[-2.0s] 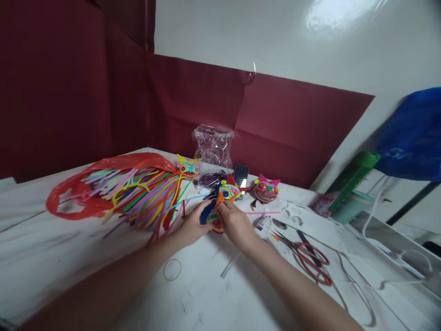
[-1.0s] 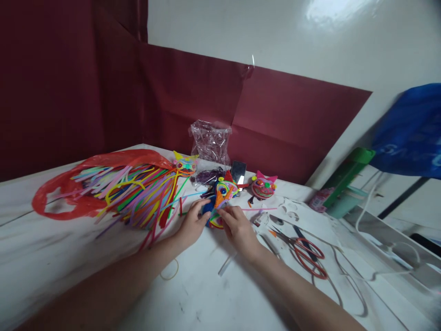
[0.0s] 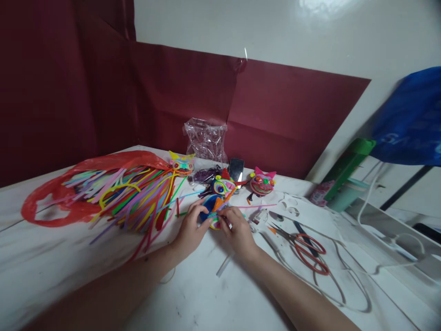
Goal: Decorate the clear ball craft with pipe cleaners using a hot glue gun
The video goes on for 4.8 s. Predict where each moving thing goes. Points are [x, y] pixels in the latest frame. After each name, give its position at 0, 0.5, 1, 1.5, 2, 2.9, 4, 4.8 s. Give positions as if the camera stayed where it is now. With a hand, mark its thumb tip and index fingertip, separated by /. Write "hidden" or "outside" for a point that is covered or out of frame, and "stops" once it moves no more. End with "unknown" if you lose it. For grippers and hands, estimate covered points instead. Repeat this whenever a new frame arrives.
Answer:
left hand: [208, 218]/[207, 214] [209, 217]/[206, 214] [207, 216]/[205, 217] [208, 216]/[208, 219] [206, 215]/[206, 218] [204, 210]/[205, 210] [207, 214]/[205, 204] [209, 221]/[208, 218]
right hand: [222, 218]/[216, 219] [227, 212]/[228, 210] [225, 215]/[227, 213] [227, 213]/[230, 213] [226, 214]/[230, 213] [227, 211]/[231, 212] [228, 208]/[231, 211] [230, 212]/[230, 208]

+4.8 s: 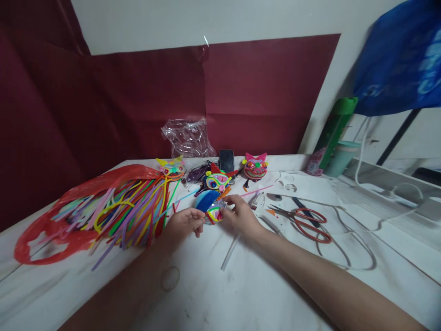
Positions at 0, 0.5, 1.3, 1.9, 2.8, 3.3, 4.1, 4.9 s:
red-handled scissors: [300, 220] [300, 220] [300, 220] [299, 217] [283, 238] [238, 249] [241, 253] [296, 216]
short green pipe cleaner piece: hidden [205, 225] [208, 219] [220, 233] [218, 232] [214, 235] [216, 237] [214, 227]
left hand: [202, 221]/[202, 219] [204, 216]/[204, 222] [211, 225]/[204, 234] [224, 235]/[216, 247] [219, 233]/[215, 236] [221, 239]/[216, 242] [221, 240]/[219, 246] [215, 231]/[213, 231]
right hand: [224, 207]/[223, 203] [212, 221]/[213, 228] [210, 223]/[212, 228] [283, 203]/[276, 197] [270, 232]/[268, 224] [234, 255]/[234, 246] [234, 258]/[238, 255] [295, 217]/[288, 214]

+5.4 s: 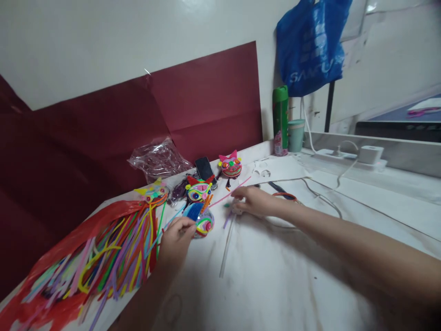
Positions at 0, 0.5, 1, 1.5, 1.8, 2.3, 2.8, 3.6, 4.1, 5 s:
left hand: [194, 225]/[194, 227] [188, 220]/[188, 222] [189, 221]/[188, 223] [190, 222]/[187, 223] [183, 219]/[183, 217] [189, 223]/[184, 216] [186, 224]/[185, 215] [187, 225]/[186, 216] [198, 230]/[188, 213] [196, 222]/[182, 209]
right hand: [238, 204]/[231, 197] [206, 226]/[200, 215] [207, 229]/[201, 214] [203, 231]/[191, 223] [205, 228]/[193, 220] [205, 228]/[193, 219] [208, 233]/[192, 222] [209, 233]/[193, 221] [205, 229]/[194, 221] [243, 188]/[240, 189]

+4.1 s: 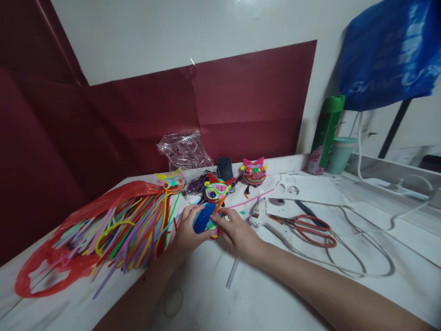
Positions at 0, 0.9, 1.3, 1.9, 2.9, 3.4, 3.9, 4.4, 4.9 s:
red-handled scissors: [305, 227] [305, 227] [292, 219] [315, 222] stops
white hot glue gun: [257, 213] [257, 213] [257, 213] hidden [245, 244] [245, 244] [246, 243] [246, 245] [244, 250]
left hand: [211, 229]/[205, 208] [211, 220]/[198, 202] [213, 220]/[198, 203] [210, 220]/[197, 202] [216, 233]/[208, 209] stops
right hand: [220, 230]/[210, 219] [269, 198]/[264, 199] [286, 221]/[289, 220] unknown

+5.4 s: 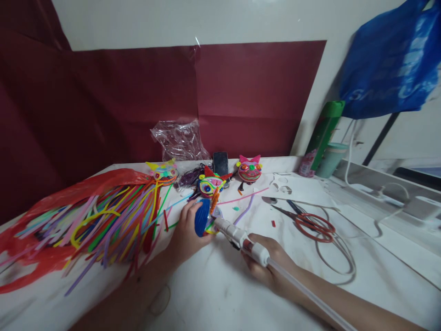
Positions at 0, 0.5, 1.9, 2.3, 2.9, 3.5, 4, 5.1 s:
clear ball craft with blue and orange pipe cleaners: [207, 218] [207, 218] [208, 217] [202, 213] [203, 213] [202, 212] [177, 195] [223, 232]
white hot glue gun: [241, 239] [241, 239] [261, 229] [281, 195] [255, 217] stops
left hand: [206, 229]/[202, 204] [207, 229]/[202, 203] [210, 227]/[201, 202] [208, 222]/[194, 198] [208, 221]/[194, 197] [209, 220]/[194, 198] [179, 196]/[165, 184] [226, 245]/[221, 212]
right hand: [247, 252]/[251, 262] [247, 253]/[251, 262] [253, 240]/[258, 242] [284, 207]/[287, 206] [268, 225]/[265, 220] [280, 218]/[275, 220] [282, 205]/[279, 208] [233, 231]/[229, 237]

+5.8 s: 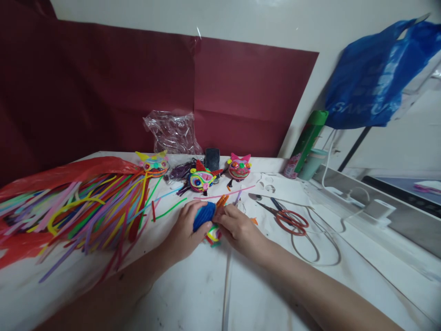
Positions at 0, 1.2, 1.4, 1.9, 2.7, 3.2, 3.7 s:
left hand: [206, 222]/[208, 205] [204, 221]/[205, 205] [203, 220]/[203, 204] [202, 220]/[202, 204] [201, 220]/[199, 205] stops
right hand: [219, 223]/[212, 226] [220, 229]/[206, 222] [221, 222]/[213, 218] [222, 223]/[217, 227] [217, 225]/[220, 222] [215, 230]/[217, 225] [215, 230]/[217, 226]

